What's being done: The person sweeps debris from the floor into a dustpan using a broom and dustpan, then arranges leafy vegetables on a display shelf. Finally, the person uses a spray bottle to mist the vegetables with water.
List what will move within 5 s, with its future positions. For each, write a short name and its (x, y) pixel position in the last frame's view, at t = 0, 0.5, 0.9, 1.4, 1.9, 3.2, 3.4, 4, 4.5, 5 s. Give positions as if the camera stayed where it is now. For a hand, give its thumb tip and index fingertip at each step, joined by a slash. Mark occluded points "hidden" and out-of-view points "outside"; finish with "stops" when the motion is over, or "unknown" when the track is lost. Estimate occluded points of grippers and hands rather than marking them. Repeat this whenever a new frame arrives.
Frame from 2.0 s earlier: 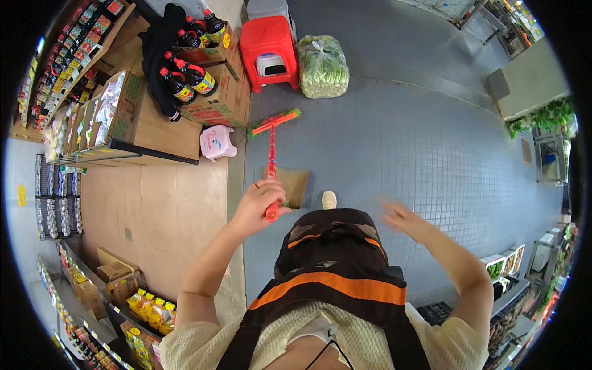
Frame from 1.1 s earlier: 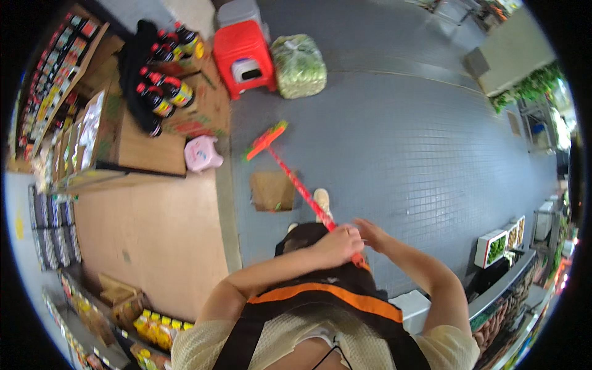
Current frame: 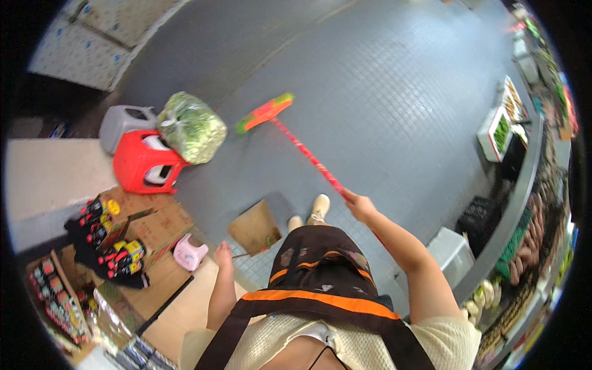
red broom with green bristles: (303, 150) (291, 109) (308, 137) (400, 96) (391, 23) outside outside outside outside outside
brown long-handled dustpan: (254, 228) (260, 157) (266, 136) (296, 98) (300, 56) outside outside outside outside outside
left hand: (222, 241)/(229, 248) (236, 173)/(241, 181) (252, 152)/(257, 158) (248, 125)/(252, 130) (257, 84)/(261, 89) outside outside outside outside outside
right hand: (347, 203)/(343, 190) (319, 154)/(315, 138) (371, 201)/(367, 189) (421, 151)/(420, 140) (417, 52)/(414, 46) outside outside outside outside outside

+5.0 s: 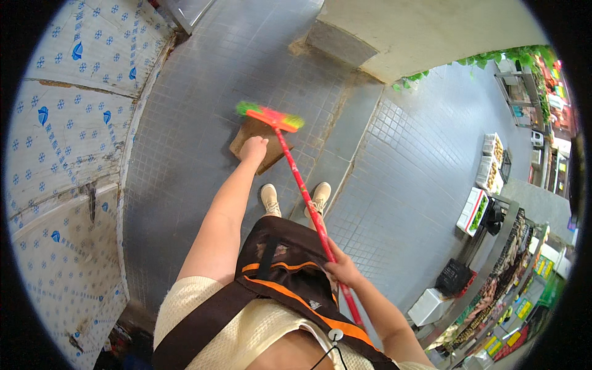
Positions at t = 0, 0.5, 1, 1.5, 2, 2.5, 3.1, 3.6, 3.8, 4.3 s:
red broom with green bristles: (301, 183) (318, 190) (283, 120) (290, 15) outside outside outside outside outside hidden
brown long-handled dustpan: (263, 143) (243, 152) (231, 133) (217, 9) outside outside outside outside outside outside
left hand: (266, 140)/(262, 145) (243, 160)/(240, 164) (206, 116)/(205, 125) (198, 12)/(198, 20) outside outside outside outside outside outside
right hand: (328, 265)/(330, 239) (331, 257)/(337, 228) (340, 198)/(336, 172) (307, 44)/(303, 39) outside outside outside outside outside unknown

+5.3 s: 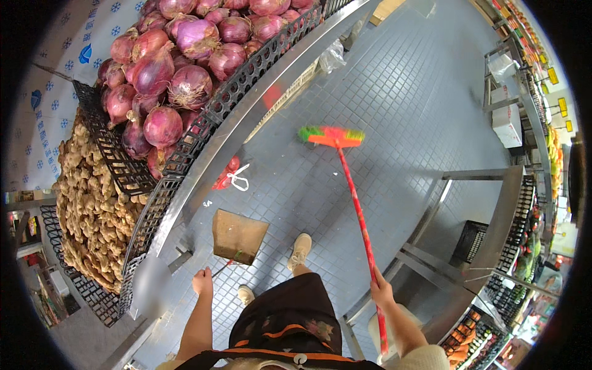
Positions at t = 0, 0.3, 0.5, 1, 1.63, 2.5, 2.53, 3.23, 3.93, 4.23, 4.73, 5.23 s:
red broom with green bristles: (356, 202) (373, 152) (368, 107) (349, 224) (291, 259) (242, 295) (246, 295) (339, 310) (256, 358) (305, 356) (253, 363) outside
brown long-handled dustpan: (239, 237) (238, 235) (242, 229) (231, 243) (206, 280) (206, 305) (206, 306) (238, 311) (248, 321) (252, 325) (254, 337) (257, 349)
left hand: (207, 267)/(206, 276) (208, 269)/(207, 279) (207, 265)/(205, 275) (213, 259)/(212, 266) (200, 299)/(202, 301) (188, 320)/(189, 323) (187, 320)/(188, 324) (216, 319)/(213, 321) (256, 319)/(251, 318) (243, 330)/(236, 328) (252, 342)/(243, 339) (248, 352)/(240, 347)
right hand: (372, 283)/(376, 267) (376, 201)/(377, 190) (365, 128)/(365, 120) (365, 303)/(370, 283) (307, 313)/(311, 295) (294, 339)/(289, 330) (302, 344)/(297, 334) (329, 347)/(337, 336) outside outside/(293, 369) outside outside

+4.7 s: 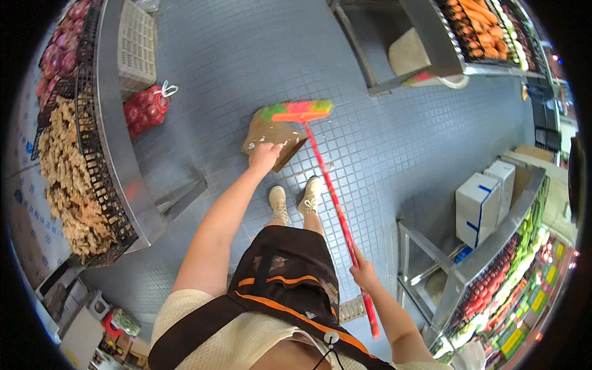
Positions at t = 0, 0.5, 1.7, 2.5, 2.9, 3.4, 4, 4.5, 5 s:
red broom with green bristles: (329, 185) (376, 188) (316, 261) (336, 256) (311, 191) (304, 273) (332, 280) (361, 272) (335, 295)
brown long-handled dustpan: (275, 138) (300, 152) (302, 188) (286, 199) (270, 231) (263, 257) (269, 269) (300, 280) (309, 298)
left hand: (280, 146)/(273, 157) (298, 167)/(288, 175) (308, 191)/(307, 187) (282, 214)/(281, 210) (269, 255)/(271, 252) (266, 268)/(267, 265) (275, 278)/(274, 274) (298, 290)/(297, 286) (304, 306)/(302, 302)
right hand: (353, 267)/(356, 243) (363, 247)/(372, 228) (296, 317)/(311, 299) (355, 318)/(358, 294) (333, 237)/(331, 215) (355, 310)/(348, 294) (378, 315)/(373, 300) (380, 305)/(379, 295) (359, 312)/(355, 301)

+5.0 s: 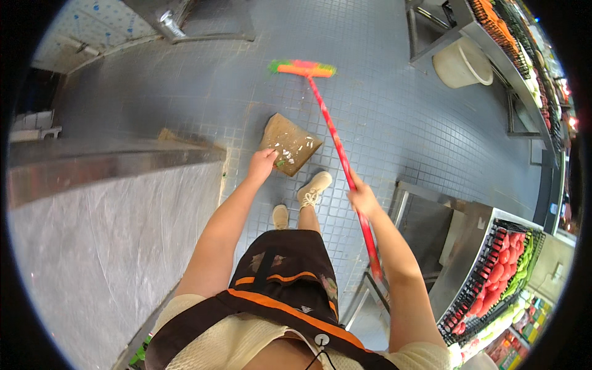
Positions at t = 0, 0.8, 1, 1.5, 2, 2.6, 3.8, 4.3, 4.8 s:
red broom with green bristles: (335, 135) (375, 209) (350, 234) (356, 288) (326, 332) (299, 335) (269, 343) outside outside
brown long-handled dustpan: (290, 144) (287, 195) (291, 211) (307, 247) (319, 273) (304, 283) (262, 291) (285, 319) (299, 351)
left hand: (276, 154)/(276, 152) (267, 203)/(266, 200) (273, 216)/(273, 213) (293, 256)/(293, 252) (311, 279)/(310, 274) (292, 285)/(292, 280) (249, 289)/(249, 285) (280, 316)/(279, 312) (308, 346)/(304, 346)
right hand: (351, 198)/(352, 173) (363, 256)/(373, 234) (337, 287)/(348, 270) (331, 329)/(344, 316) outside/(313, 360) outside/(287, 359) (244, 365)/(257, 356) outside outside

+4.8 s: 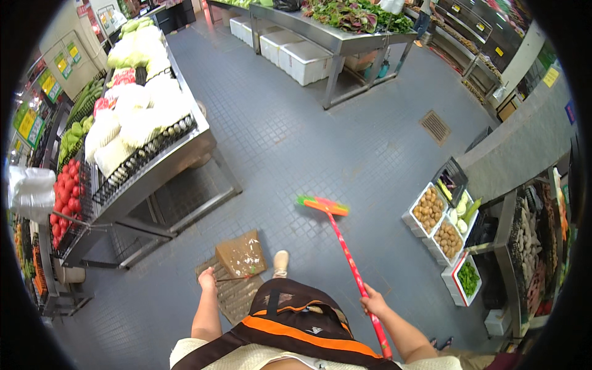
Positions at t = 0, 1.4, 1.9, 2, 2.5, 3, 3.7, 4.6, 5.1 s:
red broom with green bristles: (350, 259) (431, 113) (422, 84) (418, 81) (403, 92) (391, 95) (409, 104) (442, 124) (441, 107)
brown long-handled dustpan: (241, 254) (350, 112) (362, 100) (362, 100) (364, 96) (363, 97) (363, 102) (389, 94) (400, 83)
left hand: (210, 267)/(214, 270) (336, 113)/(337, 116) (353, 103)/(353, 107) (355, 102)/(353, 105) (358, 97)/(357, 100) (357, 96)/(356, 99) (364, 105)/(362, 107) (375, 86)/(375, 89) (392, 75)/(392, 77)
right hand: (361, 300)/(365, 283) (438, 126)/(438, 126) (423, 90)/(424, 90) (419, 86)/(420, 86) (424, 109)/(420, 104) (412, 116)/(407, 110) (426, 121)/(422, 118) (455, 141)/(453, 138) (450, 122)/(450, 122)

